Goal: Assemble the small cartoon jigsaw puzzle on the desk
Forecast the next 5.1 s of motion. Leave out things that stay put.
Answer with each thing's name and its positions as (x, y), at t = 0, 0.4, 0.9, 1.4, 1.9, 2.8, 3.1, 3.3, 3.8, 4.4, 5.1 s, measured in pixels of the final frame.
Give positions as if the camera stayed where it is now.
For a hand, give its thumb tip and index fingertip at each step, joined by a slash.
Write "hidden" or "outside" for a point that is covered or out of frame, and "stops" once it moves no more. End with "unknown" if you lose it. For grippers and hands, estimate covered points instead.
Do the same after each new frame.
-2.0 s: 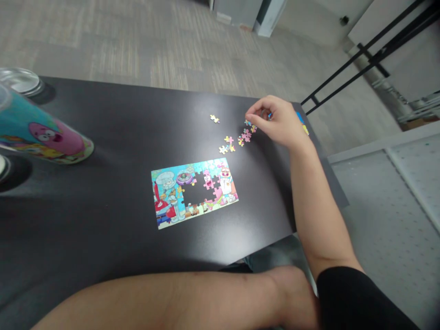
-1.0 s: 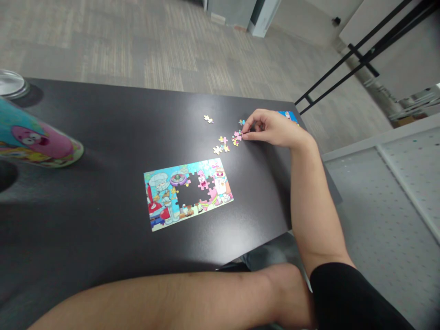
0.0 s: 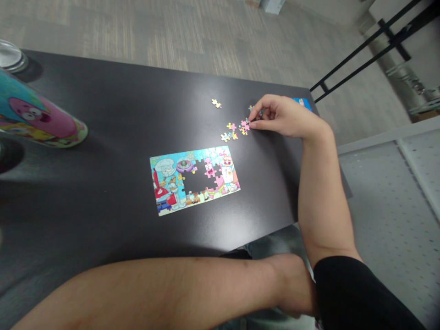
pink puzzle piece: (248, 121) (248, 120) (252, 122) (218, 167) (216, 168) stops
pink puzzle piece: (245, 125) (245, 125) (245, 125) (245, 125) (245, 125) (245, 125) (245, 125) (245, 125) (244, 123) (242, 127) (211, 183)
left hand: (297, 312)/(289, 313) (296, 313)/(288, 314) (297, 313)/(289, 315) (302, 314)/(296, 321) (303, 314)/(297, 321) (302, 316)/(298, 323) (292, 304)/(282, 306) (292, 298)/(280, 300) (287, 305)/(277, 305) unknown
right hand: (243, 132)/(251, 124) (243, 130)/(246, 123) (241, 130)/(253, 118) (216, 178)/(221, 169) (214, 176)/(219, 169) (207, 138)/(218, 135) (261, 71)/(263, 75) (256, 99)/(261, 98) (242, 135)/(244, 128) (236, 139)/(240, 132) (211, 188)/(212, 189)

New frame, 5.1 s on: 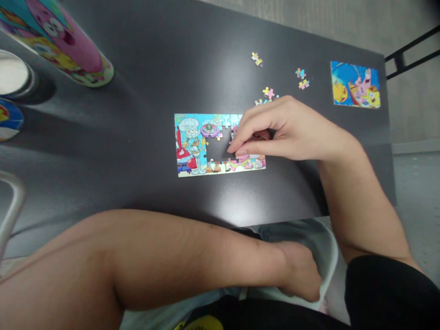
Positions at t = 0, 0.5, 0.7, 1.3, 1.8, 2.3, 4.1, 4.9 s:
pink and yellow puzzle piece: (269, 93) (269, 93) (269, 93) (269, 93) (269, 93) (269, 93) (228, 156) (228, 154)
left hand: (293, 283)/(289, 295) (295, 283)/(290, 296) (293, 284)/(289, 295) (291, 285)/(290, 297) (295, 284)/(293, 295) (284, 282)/(280, 286) unknown
right hand: (234, 157)/(234, 159) (236, 166)/(238, 158) (234, 164)/(238, 159) (233, 155)/(233, 148) (232, 149)/(232, 141) (304, 33)/(299, 44) (227, 158)/(220, 154) (231, 153)/(219, 148)

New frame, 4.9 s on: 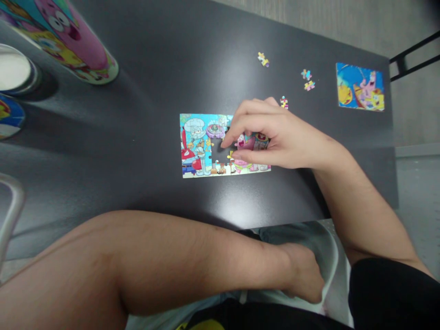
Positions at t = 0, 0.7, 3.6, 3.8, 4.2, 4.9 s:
yellow and red puzzle piece: (284, 103) (284, 103) (284, 103) (283, 99) (284, 98) (245, 134)
left hand: (296, 281)/(296, 285) (284, 283)/(278, 288) unknown
right hand: (236, 154)/(224, 149) (331, 27)/(315, 43) (280, 87)/(281, 82) (273, 109)/(276, 97) (281, 113)/(282, 99) (241, 149)/(235, 134)

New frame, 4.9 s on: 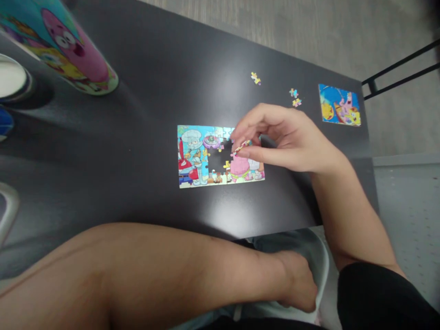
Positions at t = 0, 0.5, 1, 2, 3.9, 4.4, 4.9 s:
yellow and red puzzle piece: (241, 147) (221, 169) (221, 164) stops
white and yellow puzzle piece: (257, 115) (257, 115) (257, 115) (256, 115) (221, 145) (219, 155) (219, 155)
left hand: (286, 293)/(285, 306) (295, 298)/(293, 307) (298, 298)/(294, 299) (283, 291)/(278, 297) (292, 295)/(293, 305) (286, 294)/(283, 302) (274, 289)/(269, 291)
right hand: (237, 160)/(231, 147) (219, 175)/(219, 175) (221, 159)/(221, 157) (253, 125)/(254, 115) (219, 149)/(222, 140) (252, 99)/(255, 101) (291, 103)/(299, 102)

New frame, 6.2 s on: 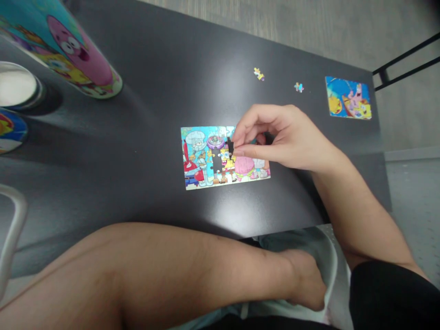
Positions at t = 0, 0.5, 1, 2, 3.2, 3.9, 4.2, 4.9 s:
long yellow puzzle piece: (258, 74) (258, 74) (258, 74) (258, 84) (212, 153) (216, 156) stops
right hand: (232, 158)/(236, 147) (228, 153)/(227, 147) (298, 68)/(297, 67) (263, 87)/(254, 83) (220, 156)/(217, 155) (211, 169)/(216, 157) (217, 158)/(219, 154) (210, 162)/(217, 156)

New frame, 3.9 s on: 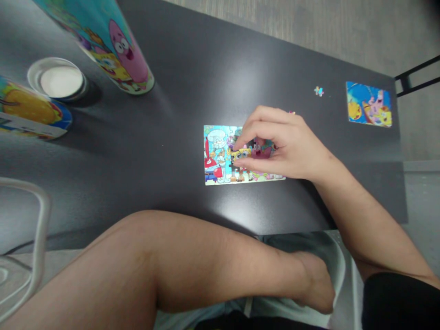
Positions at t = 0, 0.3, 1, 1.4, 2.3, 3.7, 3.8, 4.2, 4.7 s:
yellow and blue puzzle piece: hidden hidden hidden hidden (282, 116) (276, 121) (249, 146) (234, 164) (235, 162)
right hand: (231, 165)/(234, 154) (235, 156)/(237, 152) (229, 158)/(233, 154) (274, 114)/(263, 111) (284, 122)/(288, 115) (281, 124)/(284, 123) (253, 155)/(259, 153) (235, 171)/(243, 172) (234, 167)/(242, 169)

